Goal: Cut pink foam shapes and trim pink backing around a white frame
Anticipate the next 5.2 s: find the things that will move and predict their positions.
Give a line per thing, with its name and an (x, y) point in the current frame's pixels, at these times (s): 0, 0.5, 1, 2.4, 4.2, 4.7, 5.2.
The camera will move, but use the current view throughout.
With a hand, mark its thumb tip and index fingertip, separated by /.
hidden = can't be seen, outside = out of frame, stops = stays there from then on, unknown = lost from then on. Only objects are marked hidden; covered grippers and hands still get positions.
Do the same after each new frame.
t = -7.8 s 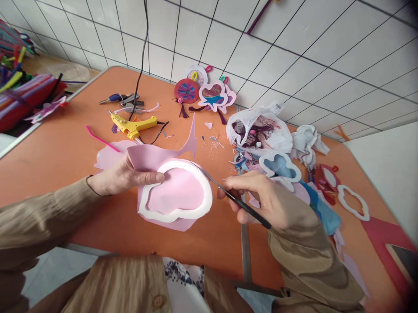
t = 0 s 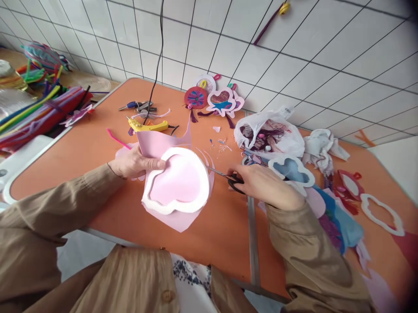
pink foam sheet with white cloud-shaped frame: (176, 178) (185, 166) (174, 174) (191, 186) (195, 186) stops
left hand: (167, 164)/(170, 158) (173, 160)/(171, 145) (170, 178)/(186, 169) (166, 190)/(181, 190) (186, 186)/(181, 185) (189, 183)/(185, 171) (189, 183)/(178, 176)
right hand: (235, 181)/(229, 177) (229, 178)/(222, 179) (231, 164)/(221, 156) (190, 255)/(188, 251) (223, 178)/(215, 184) stops

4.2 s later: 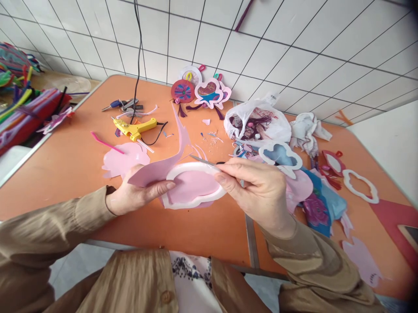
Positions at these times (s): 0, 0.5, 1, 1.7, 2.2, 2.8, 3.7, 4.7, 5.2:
pink foam sheet with white cloud-shaped frame: (187, 183) (189, 183) (188, 182) (189, 182) (190, 183) (190, 184) (191, 184) (192, 188) (193, 193)
left hand: (179, 183)/(174, 183) (181, 180)/(177, 168) (180, 180)/(170, 174) (180, 182)/(172, 178) (178, 180)/(170, 178) (179, 184)/(175, 172) (176, 178)/(176, 165) (180, 174)/(177, 166) (187, 184)/(192, 171)
right hand: (213, 172)/(206, 178) (210, 170)/(210, 178) (211, 170)/(208, 178) (211, 169)/(204, 166) (214, 170)/(206, 162) (212, 169)/(204, 163) (211, 173)/(207, 160) (232, 152)/(209, 155) (208, 177)/(202, 173)

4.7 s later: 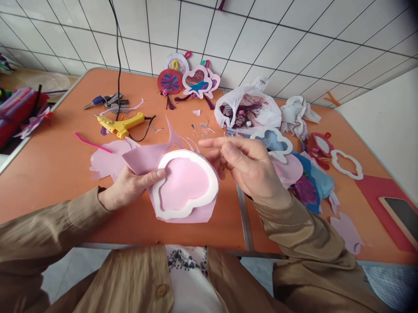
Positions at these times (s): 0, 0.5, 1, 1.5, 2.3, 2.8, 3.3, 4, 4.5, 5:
pink foam sheet with white cloud-shaped frame: (183, 183) (183, 188) (185, 193) (189, 171) (188, 141) (186, 144) (187, 145) (185, 144) stops
left hand: (169, 169)/(167, 161) (176, 179)/(182, 165) (184, 184)/(189, 172) (150, 134)/(167, 168) (176, 142)/(175, 133) (173, 143)/(171, 142) (170, 146)/(172, 144) (178, 159)/(179, 157) (181, 155)/(180, 154) (179, 152)/(178, 153)
right hand: (217, 142)/(197, 147) (196, 170)/(191, 166) (195, 174)/(193, 175) (210, 146)/(210, 156) (212, 129)/(213, 144) (213, 135)/(210, 146) (212, 138)/(209, 148) (212, 137)/(209, 146) (212, 136)/(208, 147) (209, 138)/(206, 149)

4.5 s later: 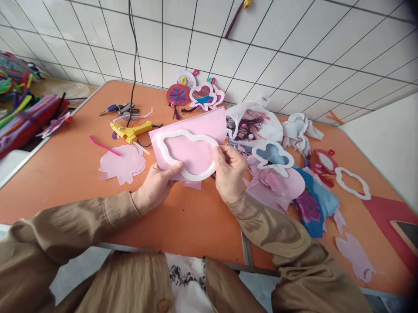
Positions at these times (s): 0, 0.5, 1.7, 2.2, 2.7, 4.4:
left hand: (185, 161)/(184, 161) (183, 158)/(182, 160) (180, 157)/(177, 154) (181, 161)/(179, 155) (182, 159)/(178, 151) (148, 123)/(160, 139)
right hand: (215, 145)/(211, 156) (211, 148)/(208, 158) (208, 146)/(206, 154) (204, 146)/(204, 155) (211, 146)/(208, 156) (210, 148)/(207, 156)

